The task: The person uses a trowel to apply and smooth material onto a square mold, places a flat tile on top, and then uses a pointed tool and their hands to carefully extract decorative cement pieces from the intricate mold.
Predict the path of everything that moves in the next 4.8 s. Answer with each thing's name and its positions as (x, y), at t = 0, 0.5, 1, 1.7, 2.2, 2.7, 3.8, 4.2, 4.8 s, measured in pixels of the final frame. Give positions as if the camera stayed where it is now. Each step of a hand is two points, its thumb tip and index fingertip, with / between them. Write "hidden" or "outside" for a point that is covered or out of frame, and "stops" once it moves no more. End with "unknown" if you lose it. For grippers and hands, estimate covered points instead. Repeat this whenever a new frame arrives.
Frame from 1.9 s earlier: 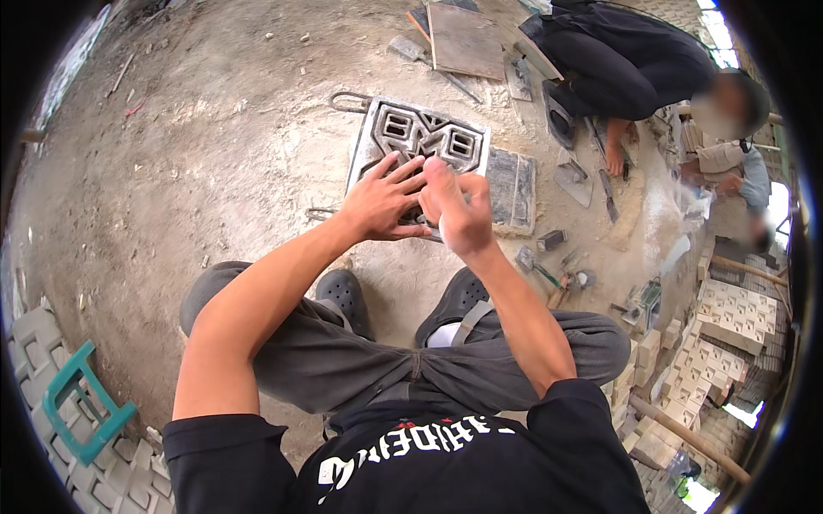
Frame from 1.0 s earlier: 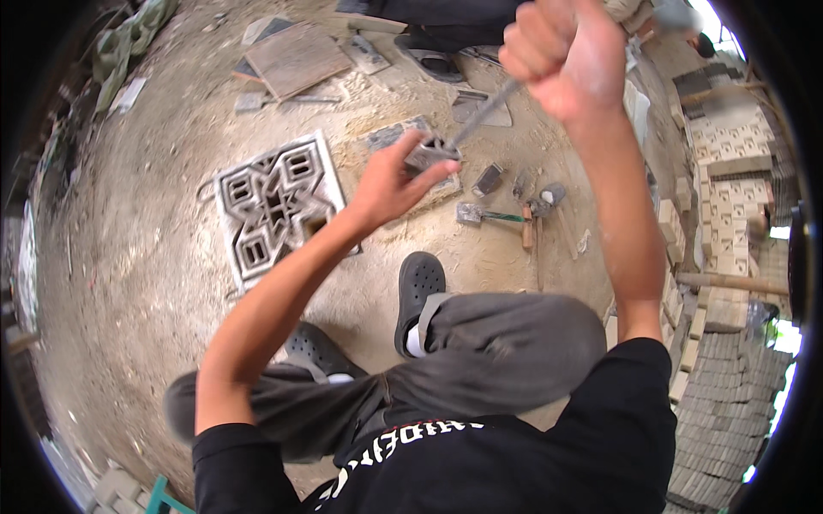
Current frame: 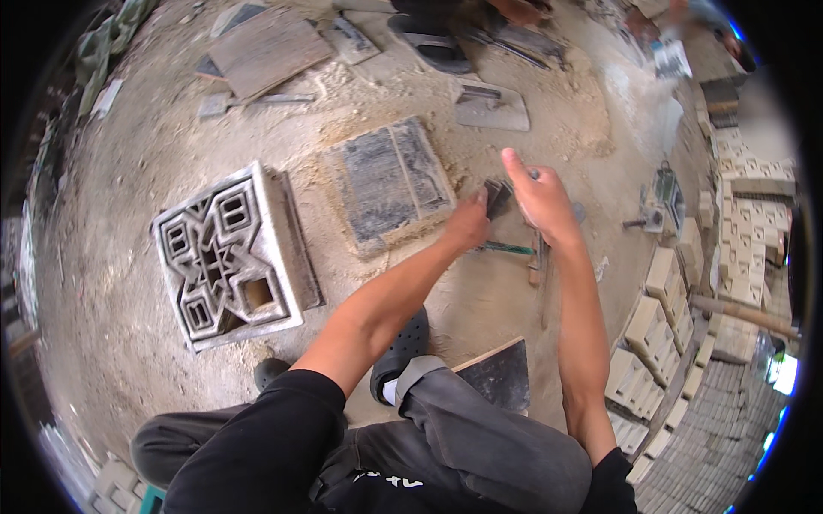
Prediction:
hooked metal rod: (530, 176) (362, 223) (146, 324) (108, 274) (140, 365) hidden hidden (213, 221) hidden
square metal mold insert: (492, 199) (431, 252) stops
square metal mold insert: (198, 312) (198, 312) (198, 312) (198, 312) (198, 312) (198, 312) (149, 328) (194, 264) (499, 169)
left hand: (486, 215)/(482, 187) (409, 336)/(406, 320) (222, 347)/(175, 255) (229, 337)/(189, 259) (234, 319)/(198, 260) (229, 315)/(207, 275) (193, 322)/(165, 283) (208, 316)/(184, 274) (205, 293)/(173, 245)
right hand: (508, 153)/(529, 197) outside/(459, 129) (64, 221)/(103, 262) (91, 273)/(126, 280) (88, 309)/(134, 338) (92, 304)/(134, 340) unknown

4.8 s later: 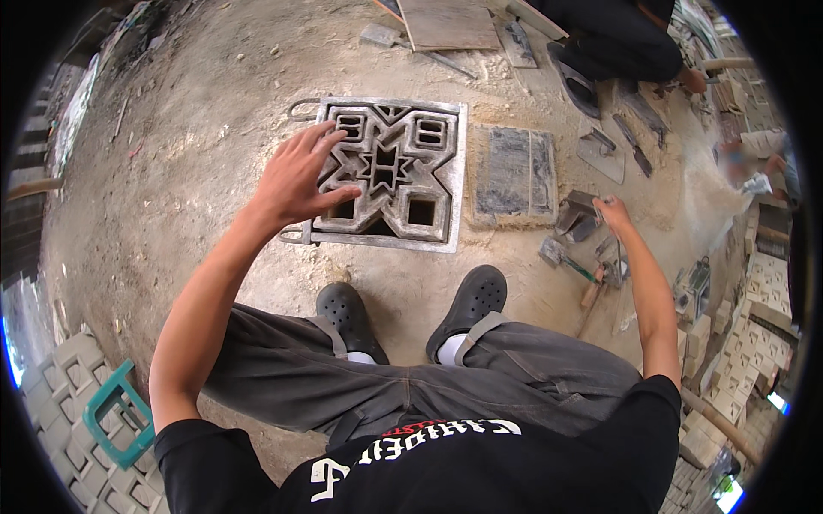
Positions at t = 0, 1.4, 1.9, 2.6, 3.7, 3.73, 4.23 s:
hooked metal rod: hidden (418, 97) (414, 234) (454, 69) (591, 124) (559, 122) (551, 191)
square metal mold insert: (581, 203) (559, 205) stops
square metal mold insert: (430, 134) (430, 134) (430, 134) (430, 134) (477, 116) (470, 120) (519, 223)
left hand: (347, 191)/(333, 133) (425, 164)/(406, 106) (416, 157)/(425, 118) (444, 149)/(428, 112) (484, 143)/(446, 112) (481, 148)/(442, 121) (529, 250)/(498, 212)
right hand: (582, 193)/(587, 198) (373, 122)/(430, 129) (395, 245)/(417, 230) (410, 45)/(449, 90) (566, 59)/(577, 86) (496, 96)/(536, 92) (524, 195)/(521, 204)

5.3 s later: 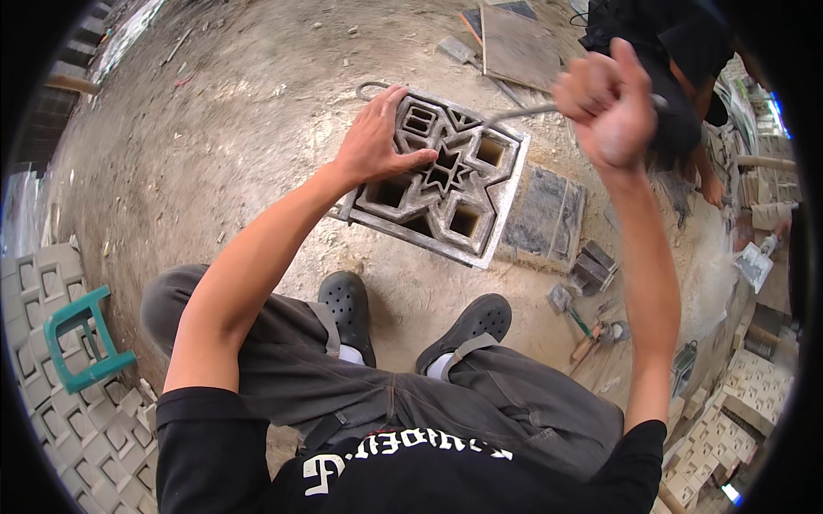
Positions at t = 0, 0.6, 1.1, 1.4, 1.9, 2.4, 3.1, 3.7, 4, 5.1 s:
hooked metal rod: (547, 109) (446, 170) (396, 160) (407, 154) (437, 41) (432, 3) (525, 106) (613, 317) (606, 304) (472, 85)
square metal mold insert: (418, 121) (418, 121) (418, 121) (418, 121) (418, 121) (416, 81) (483, 111) (599, 295) (586, 296) (600, 300)
left hand: (433, 157)/(404, 87) (431, 155)/(406, 90) (437, 162)/(406, 92) (430, 159)/(409, 95) (445, 139)/(425, 98) (448, 111)/(422, 80) (515, 163)/(487, 102) (450, 127)/(434, 100) (407, 104)/(410, 91) (463, 160)/(445, 94)
right hand: (624, 48)/(614, 105) (402, 138)/(424, 156) (332, 217)/(363, 212) (351, 217)/(383, 210) (392, 23)/(434, 68) outside (488, 125)/(515, 116) (606, 291)/(613, 302) (600, 299)/(603, 312) outside/(471, 50)

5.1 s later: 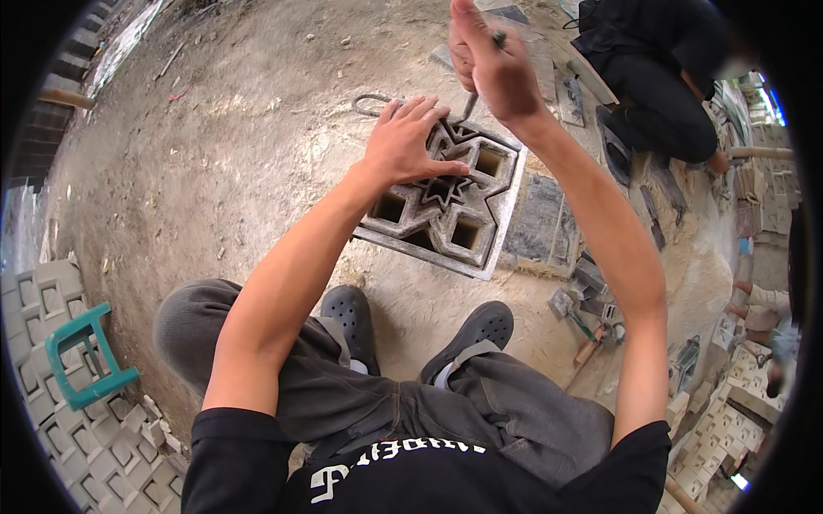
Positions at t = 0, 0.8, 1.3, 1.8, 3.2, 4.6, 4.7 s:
hooked metal rod: (473, 98) (510, 107) (517, 128) (527, 133) (489, 107) (713, 68) (709, 78)
triangular metal mold insert: (460, 132) (460, 132) (460, 132) (460, 132) (467, 129) (640, 84) (637, 105)
left hand: (464, 172)/(444, 105) (462, 171)/(443, 104) (460, 171)/(442, 107) (447, 130)/(453, 117) (480, 148)/(464, 117) (596, 108)/(567, 61) (619, 108)/(586, 71)
right hand: (454, 2)/(471, 62) (613, 59)/(572, 88) (588, 107)/(577, 137) (559, 114)/(534, 119) (533, 35)/(526, 93) unknown

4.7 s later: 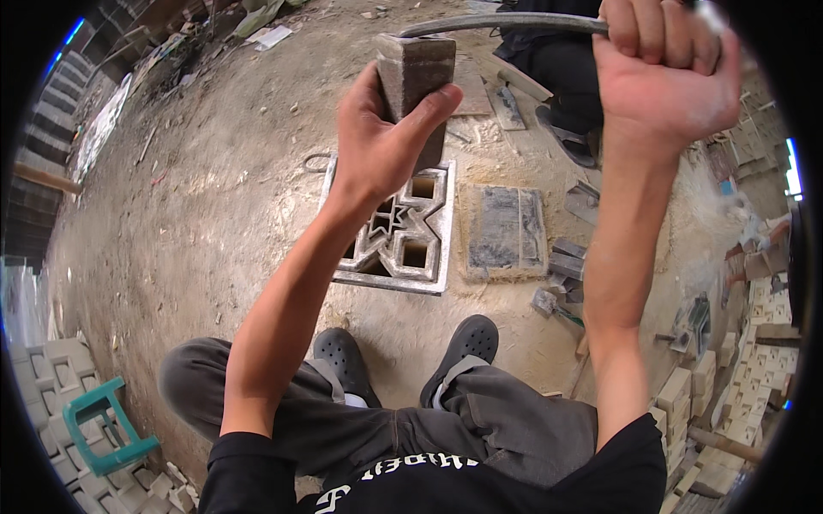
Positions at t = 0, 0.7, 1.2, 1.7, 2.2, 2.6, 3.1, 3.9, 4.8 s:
hooked metal rod: (540, 21) (504, 141) (566, 243) (589, 296) (598, 289) (562, 222) (375, 184) (377, 183) (373, 189)
triangular metal mold insert: (417, 90) (456, 191) (502, 260) (567, 295) (572, 294) (559, 284) hidden hidden hidden
left hand: (461, 96)/(439, 78) (476, 198)/(456, 195) (491, 269)/(479, 245) (409, 139)/(402, 134) (357, 145)/(350, 139) (361, 174)/(351, 160) (394, 241)/(380, 177) (401, 240)/(386, 183) (400, 236)/(382, 177)

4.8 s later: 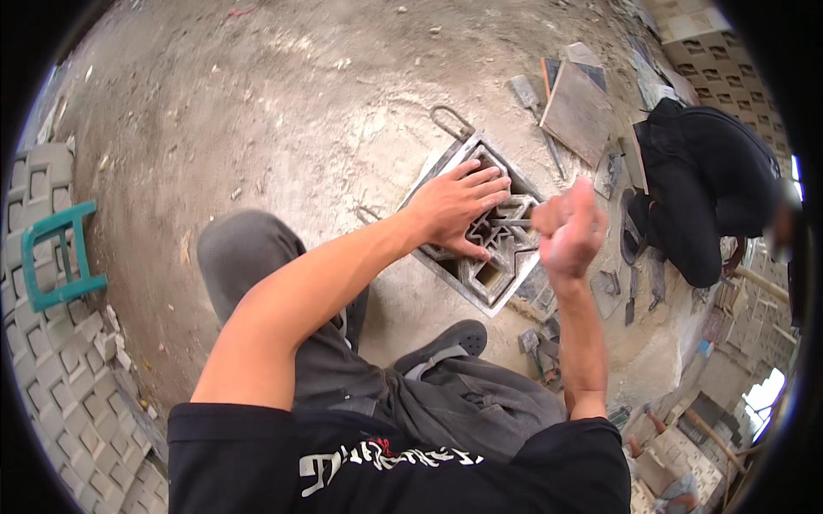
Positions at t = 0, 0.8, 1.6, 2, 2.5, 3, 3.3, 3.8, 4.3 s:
hooked metal rod: (519, 224) (522, 221) (550, 214) (535, 221) (551, 212) (552, 212) (554, 197) (540, 196) (542, 197)
left hand: (489, 250)/(508, 188) (494, 232)/(508, 219) (478, 256)/(486, 185) (478, 256)/(487, 191) (481, 248)/(489, 184) unknown
right hand: (593, 171)/(583, 220) (552, 217)/(530, 233) (543, 183)/(540, 217) (526, 190)/(524, 225) (538, 186)/(541, 217) (539, 182)/(538, 218) (548, 168)/(552, 198) (578, 146)/(574, 179) (571, 155)/(570, 176)

